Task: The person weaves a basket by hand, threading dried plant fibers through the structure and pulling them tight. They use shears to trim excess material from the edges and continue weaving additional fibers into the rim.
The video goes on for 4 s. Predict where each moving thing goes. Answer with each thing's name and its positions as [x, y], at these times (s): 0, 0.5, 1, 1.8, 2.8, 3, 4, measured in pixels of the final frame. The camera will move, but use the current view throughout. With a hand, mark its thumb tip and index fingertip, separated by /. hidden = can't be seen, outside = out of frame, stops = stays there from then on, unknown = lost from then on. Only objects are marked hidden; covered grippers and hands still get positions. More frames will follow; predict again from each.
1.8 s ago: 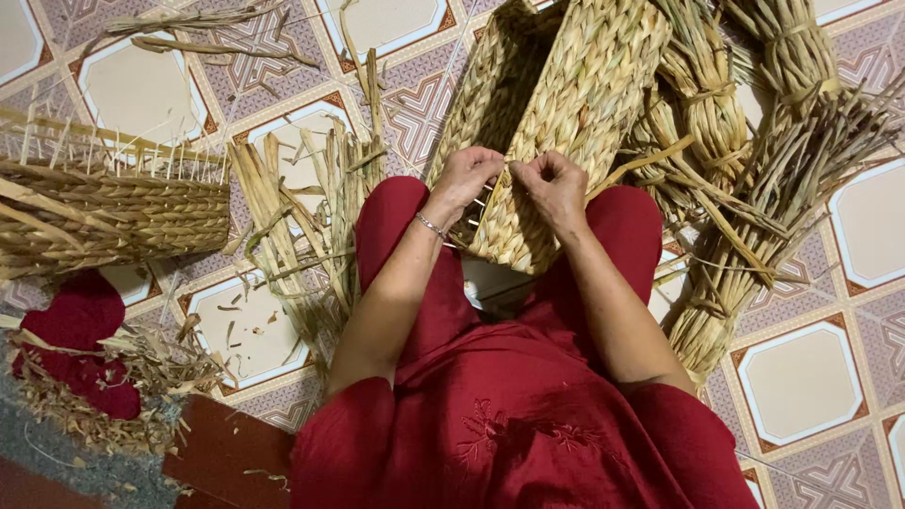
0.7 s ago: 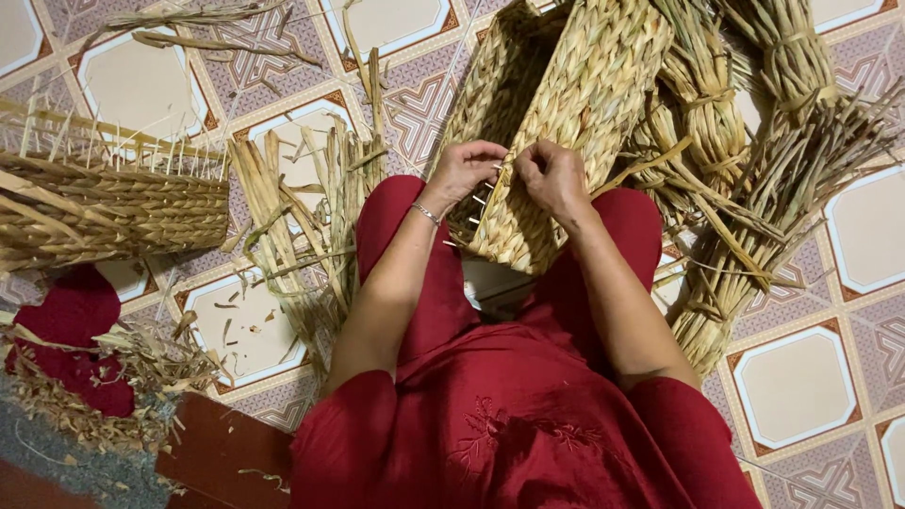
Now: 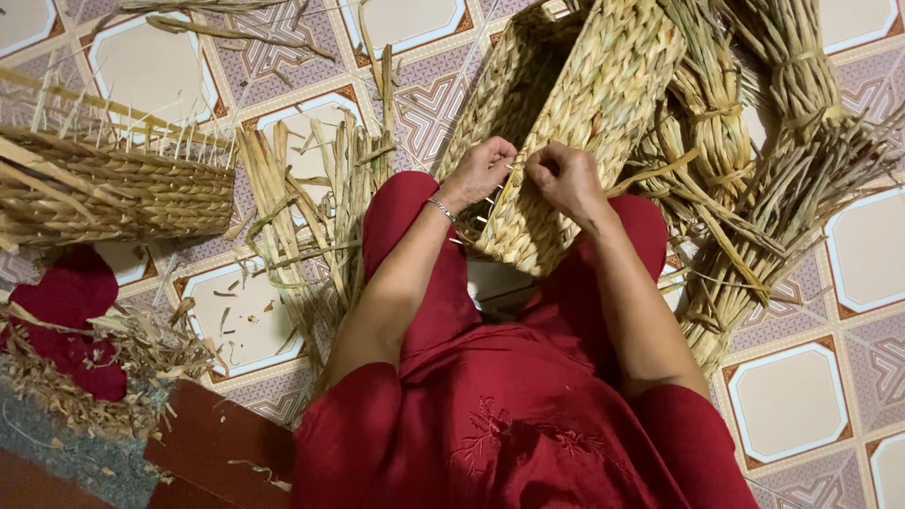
rectangular woven basket: [561, 127] [563, 128] [568, 130] [571, 135] [580, 130] stops
long flat dried fiber strip: [512, 164] [509, 166] [506, 159] [560, 220] [432, 166] [405, 171] [385, 131]
left hand: [512, 159]/[513, 156] [490, 159]/[485, 173] [471, 140]/[476, 143] [522, 171]/[518, 171] [497, 153]/[509, 164] [453, 138]/[463, 141] [296, 118]/[290, 96]
right hand: [532, 163]/[533, 167] [534, 167]/[540, 172] [543, 183]/[549, 183] [586, 247]/[599, 269] [536, 180]/[548, 183] [536, 181]/[550, 185] [540, 181]/[542, 178]

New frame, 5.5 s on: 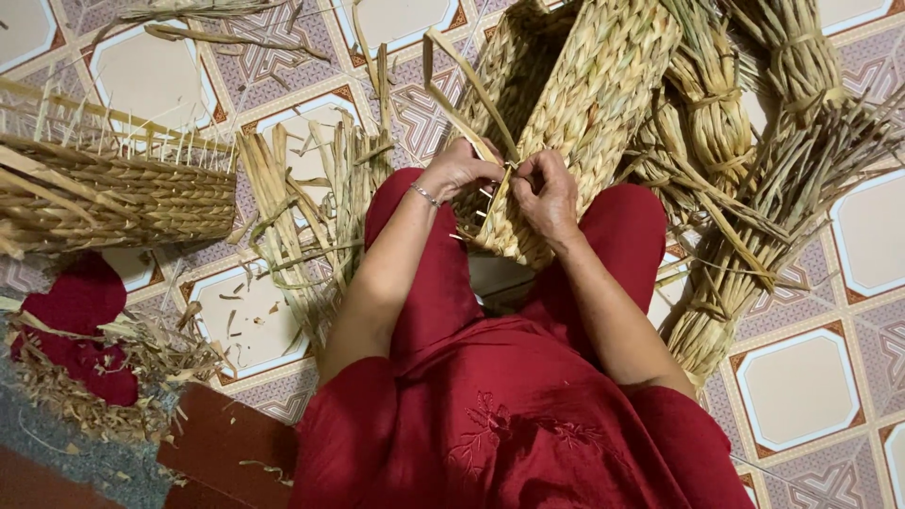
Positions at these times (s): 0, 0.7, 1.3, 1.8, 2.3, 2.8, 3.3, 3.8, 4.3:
long flat dried fiber strip: [430, 49] [406, 64] [508, 195] [596, 281] [555, 235] [544, 234] [563, 245] [444, 171] [394, 146]
left hand: [502, 173]/[500, 160] [495, 158]/[496, 157] [506, 171]/[501, 161] [503, 181]/[504, 164] [519, 165]/[502, 167] [487, 187]/[496, 183] [496, 191]/[498, 184] [493, 167]/[494, 174] [383, 128]/[394, 129]
right hand: [517, 177]/[527, 172] [504, 184]/[514, 176] [610, 284]/[606, 286] [687, 380]/[699, 383] [551, 241]/[556, 226] [544, 241]/[554, 245] [561, 232]/[558, 247] [520, 169]/[513, 148] [501, 174]/[503, 163]

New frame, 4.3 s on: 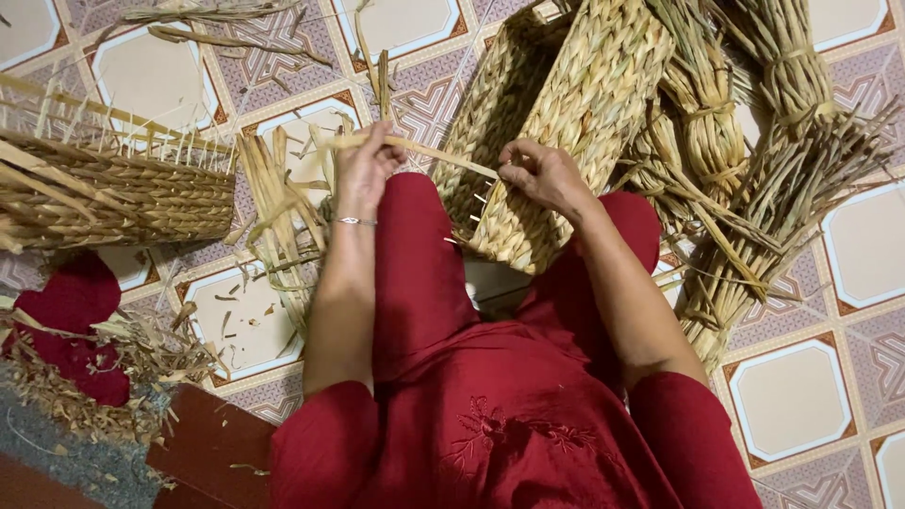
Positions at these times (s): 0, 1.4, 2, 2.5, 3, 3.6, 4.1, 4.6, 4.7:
long flat dried fiber strip: [396, 143] [407, 125] [447, 90] [415, 119] [515, 194] [595, 272] [549, 232] [561, 276] [562, 279]
left hand: [386, 124]/[396, 126] [480, 175]/[479, 163] [497, 180]/[494, 166] [494, 177]/[497, 175] [495, 179]/[497, 171] [501, 175]/[496, 175] [499, 180]/[497, 172] [493, 192]/[493, 192] [499, 194]/[497, 191]
right hand: [501, 172]/[504, 161] [507, 186]/[508, 143] [510, 183]/[517, 178] [505, 186]/[513, 185] [603, 252]/[610, 263] [686, 355]/[698, 365] [547, 234]/[551, 231] [534, 257]/[543, 267] [534, 260]/[545, 271]

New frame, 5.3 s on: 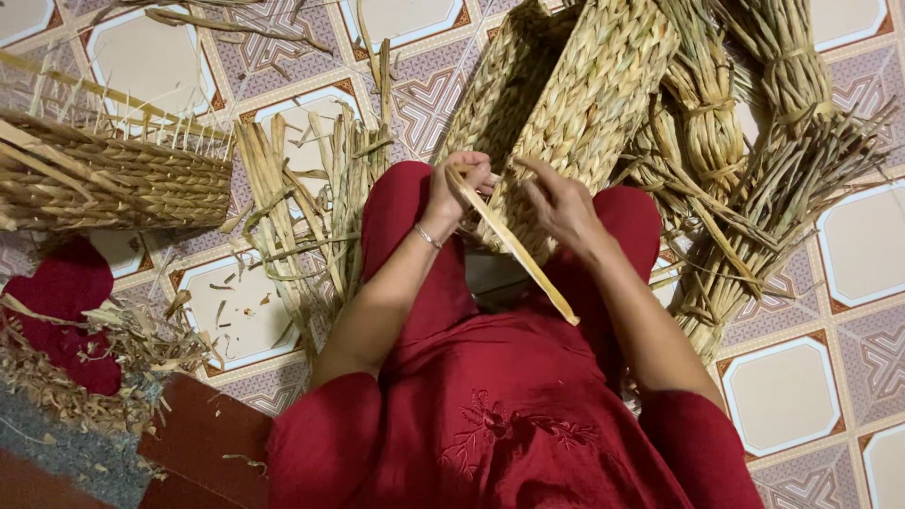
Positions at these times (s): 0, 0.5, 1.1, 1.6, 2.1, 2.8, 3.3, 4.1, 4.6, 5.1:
long flat dried fiber strip: [474, 198] [395, 125] [372, 114] [406, 114] [426, 110] [432, 110] [508, 194] [579, 265] [550, 226] [573, 264]
left hand: [486, 165]/[485, 159] [385, 108]/[401, 112] [333, 110]/[310, 68] [438, 138]/[453, 142] [492, 182]/[484, 161] [494, 176]/[495, 170] [497, 180]/[493, 171] [500, 186]/[500, 176] [493, 186]/[493, 170] [499, 185]/[497, 182]
right hand: [522, 180]/[512, 167] [498, 183]/[501, 165] [504, 185]/[529, 153] [504, 188]/[527, 172] [506, 187]/[528, 179] [504, 195]/[514, 181] [561, 235]/[575, 234] [653, 328]/[659, 311] [541, 226]/[545, 222] [557, 233]/[557, 253]

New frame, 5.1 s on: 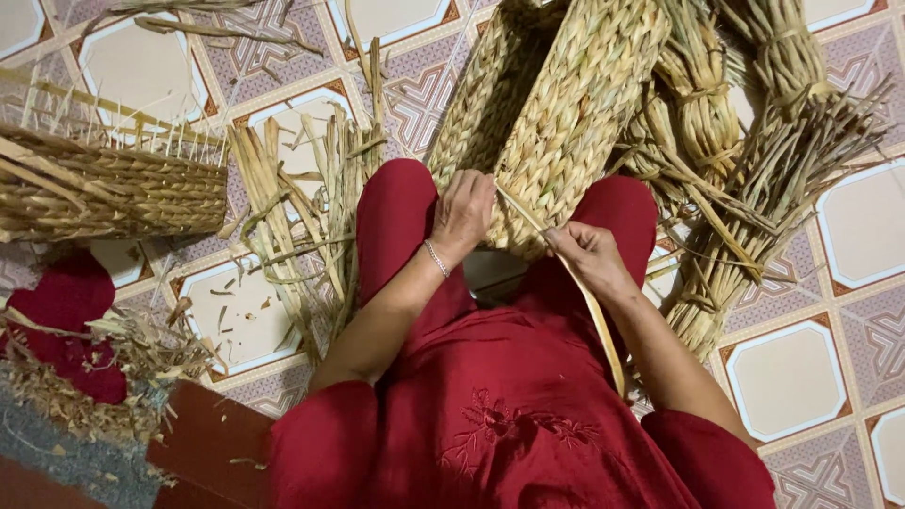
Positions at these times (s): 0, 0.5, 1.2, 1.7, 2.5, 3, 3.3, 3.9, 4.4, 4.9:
long flat dried fiber strip: [568, 263] [474, 184] [367, 124] [360, 119] [435, 116] [456, 104] [435, 111] [463, 122] [548, 243] [565, 271]
left hand: [492, 187]/[489, 184] [471, 169]/[481, 173] [328, 99]/[286, 90] [318, 86]/[316, 100] [488, 179]/[488, 169] [500, 181]/[499, 172] [496, 180]/[499, 170] [498, 186]/[499, 174] [503, 197]/[503, 167] [500, 188]/[499, 162]
right hand: [551, 233]/[552, 252] [502, 171]/[493, 148] [490, 186]/[492, 149] [500, 187]/[497, 147] [512, 189]/[514, 149] [515, 186]/[525, 143] [517, 186]/[528, 175] [531, 201]/[536, 208] [616, 306]/[619, 318] [634, 365]/[627, 365]

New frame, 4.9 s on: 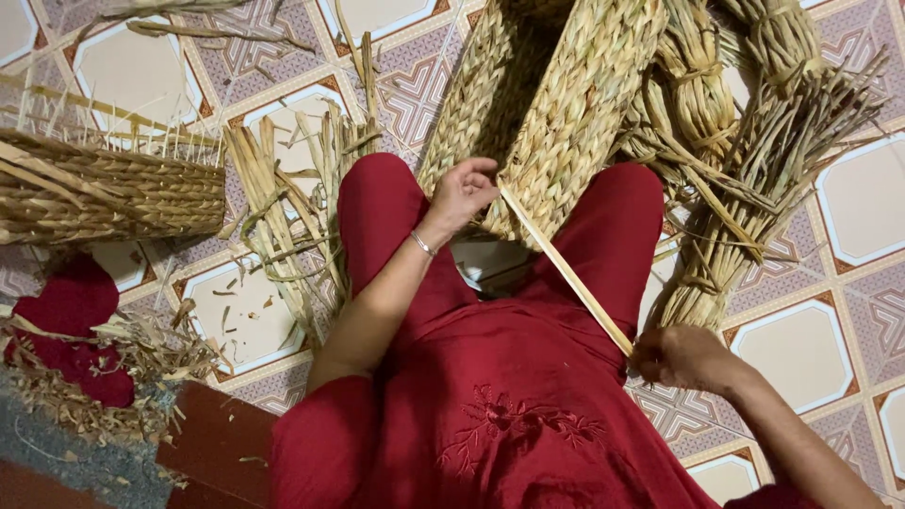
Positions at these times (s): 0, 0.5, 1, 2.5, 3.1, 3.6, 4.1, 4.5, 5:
rectangular woven basket: [542, 109] [540, 107] [538, 109] [543, 110] [554, 111] stops
long flat dried fiber strip: [566, 271] [564, 267] [564, 277] [479, 133] [432, 82] [442, 65] [459, 66] [510, 62] [512, 51]
left hand: [498, 191]/[495, 166] [492, 174]/[488, 168] [494, 191]/[492, 188] [468, 99]/[522, 123] [398, 65]/[419, 59] [398, 65]/[379, 10] [478, 79]/[499, 85] [558, 152]/[548, 126] [564, 145]/[561, 132]
right hand: [640, 363]/[633, 364] [524, 223]/[547, 234] [536, 238]/[541, 240] [527, 233]/[564, 152] [574, 229]/[603, 157] [578, 231]/[592, 174] [574, 165]/[584, 172] [578, 168]/[585, 168] [576, 168]/[582, 159]

